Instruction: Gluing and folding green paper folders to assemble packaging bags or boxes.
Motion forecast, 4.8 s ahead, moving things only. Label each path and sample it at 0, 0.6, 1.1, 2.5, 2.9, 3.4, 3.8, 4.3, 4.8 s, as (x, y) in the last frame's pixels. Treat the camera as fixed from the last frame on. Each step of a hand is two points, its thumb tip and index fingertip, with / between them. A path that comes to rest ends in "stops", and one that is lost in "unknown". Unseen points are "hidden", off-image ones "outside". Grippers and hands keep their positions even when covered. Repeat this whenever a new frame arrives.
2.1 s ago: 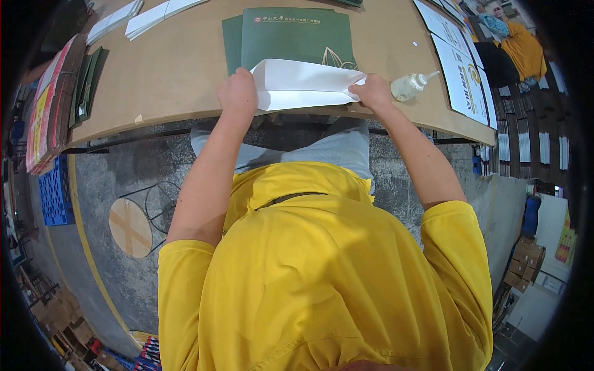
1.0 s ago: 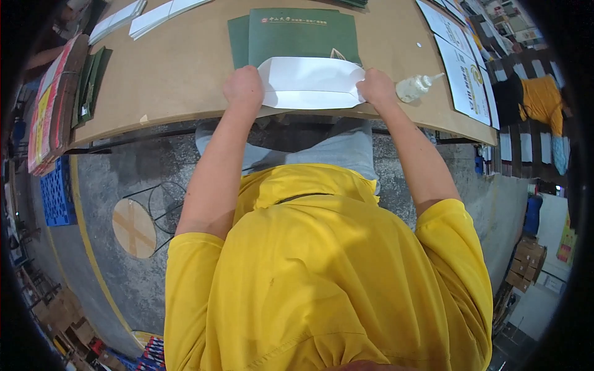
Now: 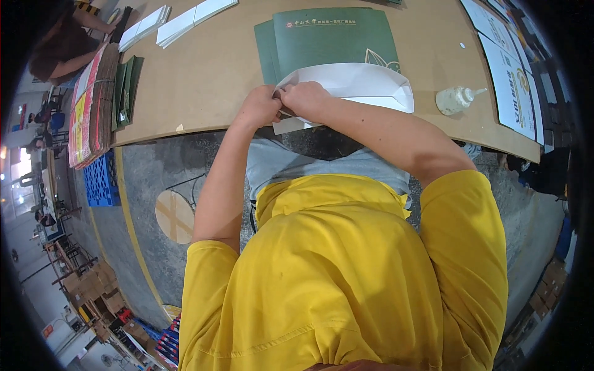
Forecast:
left hand: (278, 101)/(280, 102) (281, 98)/(278, 103) (301, 87)/(294, 75) (385, 104)/(392, 95) (388, 101)/(386, 98) (384, 116)/(385, 107) (317, 101)/(298, 66) (321, 105)/(306, 75) (331, 101)/(332, 75)
right hand: (287, 105)/(287, 98) (293, 112)/(293, 105) (398, 96)/(401, 92) (394, 86)/(398, 84) (399, 85)/(400, 90) (377, 88)/(380, 69) unknown

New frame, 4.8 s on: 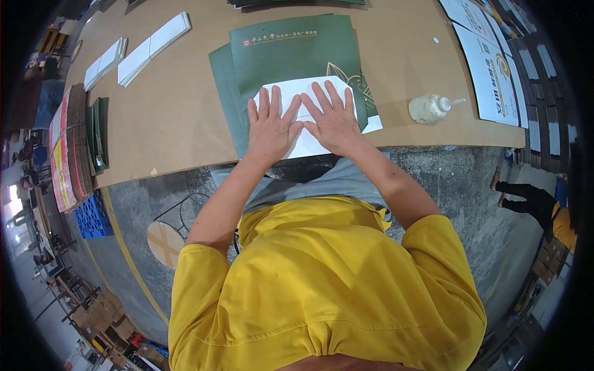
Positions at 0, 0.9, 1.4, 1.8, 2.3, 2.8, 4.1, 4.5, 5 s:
left hand: (300, 124)/(298, 96) (256, 110)/(259, 98) (261, 110)/(257, 94) (270, 126)/(279, 104) (274, 165)/(270, 129) (260, 156)/(265, 137) (268, 138)/(261, 136) (277, 127)/(272, 114) (289, 135)/(288, 104)
right hand: (308, 124)/(309, 95) (345, 96)/(338, 89) (357, 93)/(350, 83) (350, 117)/(337, 102) (357, 149)/(346, 120) (360, 142)/(350, 120) (355, 122)/(355, 119) (342, 116)/(339, 104) (314, 135)/(304, 103)

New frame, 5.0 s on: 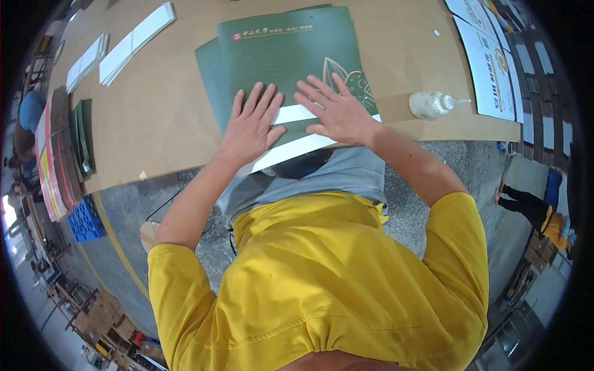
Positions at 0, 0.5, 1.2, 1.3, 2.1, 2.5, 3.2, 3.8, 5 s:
green paper bag with folded bottom: (293, 70) (292, 66) (297, 66) (294, 64) (294, 59) (295, 57) (295, 59) (295, 60) (294, 64)
white plastic glue bottle: (431, 104) (431, 104) (434, 100) (437, 99) (317, 95) (287, 114) (285, 111) (338, 89) (393, 106)
left hand: (281, 127)/(280, 94) (275, 122)/(274, 92) (251, 101)/(244, 95) (250, 98)/(243, 95) (254, 99)/(251, 94) (256, 101)/(254, 97) (254, 101)/(253, 97) (254, 100)/(251, 96) (243, 105)/(243, 98)
right hand: (309, 127)/(298, 93) (318, 94)/(337, 63) (418, 101)/(447, 92) (423, 103)/(450, 90) (329, 110)/(346, 68) (304, 125)/(296, 93) (303, 121)/(293, 93) (351, 96)/(362, 68) (391, 115)/(412, 96)

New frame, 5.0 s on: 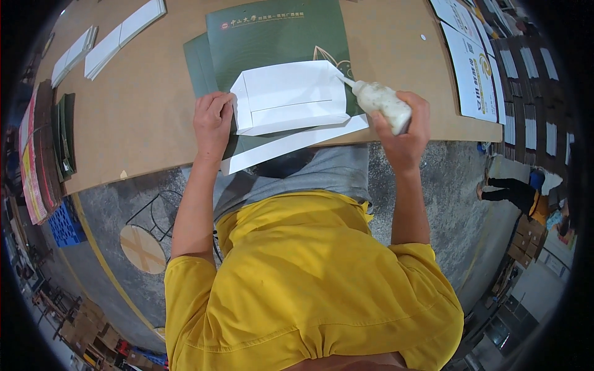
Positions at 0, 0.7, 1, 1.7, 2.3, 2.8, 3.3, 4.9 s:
green paper bag with folded bottom: (282, 63) (285, 65) (285, 66) (285, 68) (286, 69) (287, 72) (283, 75) (282, 76)
white plastic glue bottle: (381, 104) (309, 124) (288, 125) (296, 131) (322, 138) (363, 136) (388, 141) (404, 137)
left hand: (229, 103)/(230, 96) (239, 132)/(240, 102) (240, 131)/(243, 100) (244, 133)/(242, 101) (240, 133)/(238, 102) (236, 134)/(235, 103) (230, 134)/(230, 103) (230, 134)/(231, 102)
right hand: (378, 113)/(400, 95) (315, 139)/(327, 102) (298, 138)/(302, 102) (306, 145)/(307, 108) (333, 149)/(333, 117) (367, 150)/(375, 120) (389, 153)/(401, 126) (403, 144)/(416, 123)

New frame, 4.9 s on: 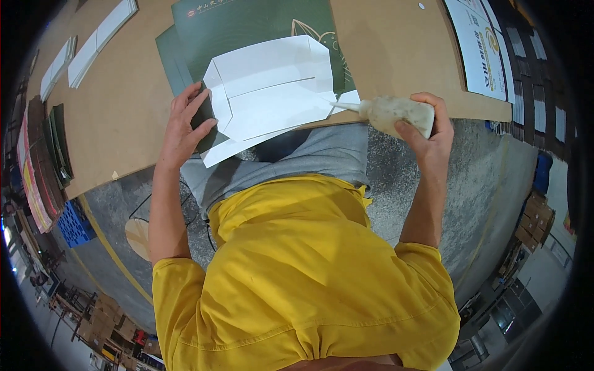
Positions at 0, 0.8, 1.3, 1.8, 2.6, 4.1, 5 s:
green paper bag with folded bottom: (260, 56) (262, 50) (261, 49) (255, 50) (254, 52) (261, 29) (77, 125)
white plastic glue bottle: (397, 116) (444, 93) (406, 58) (405, 65) stops
tied bundle of red and yellow cardboard: (39, 165) (39, 165) (39, 165) (39, 165) (39, 165) (39, 165) (37, 177)
small stack of folded green bags: (58, 145) (58, 145) (58, 145) (58, 145) (58, 145) (58, 145) (45, 131)
left hand: (211, 123)/(208, 90) (210, 121)/(201, 81) (211, 120)/(202, 79) (208, 126)/(197, 85) (222, 131)/(214, 96) (244, 84)/(230, 77) (61, 159)/(53, 156)
right hand: (397, 123)/(413, 99) (456, 104)/(431, 80) (388, 66)/(409, 55) (359, 82)/(368, 61) (340, 105)/(328, 72) (339, 64)/(350, 38) (108, 113)/(109, 75)

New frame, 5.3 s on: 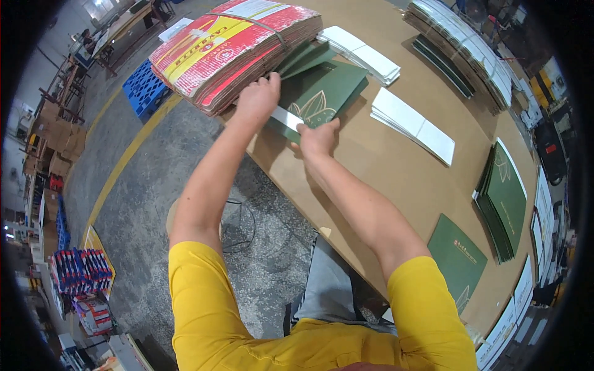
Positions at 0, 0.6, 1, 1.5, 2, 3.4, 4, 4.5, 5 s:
flat green paper bag with white edge: (453, 262) (453, 262) (453, 262) (444, 292) (438, 285) (438, 290) (411, 272) (419, 274) (426, 274)
tied bundle of red and yellow cardboard: (234, 48) (255, 45) stops
small stack of folded green bags: (303, 58) (296, 78) (306, 91) stops
left hand: (274, 89)/(272, 80) (269, 105)/(265, 93) (385, 291)/(398, 282) (380, 303)/(397, 292) (393, 283)/(399, 272) (462, 207)/(457, 208) (416, 200)/(413, 184) (422, 218)/(410, 212) (433, 216)/(419, 214)
right hand: (304, 124)/(335, 117) (342, 165)/(352, 148) (442, 321)/(452, 311) (412, 326)/(430, 316) (440, 302)/(449, 295) (473, 281)/(484, 277) (434, 265)/(458, 264) (458, 262)/(460, 268) (469, 263)/(465, 268)

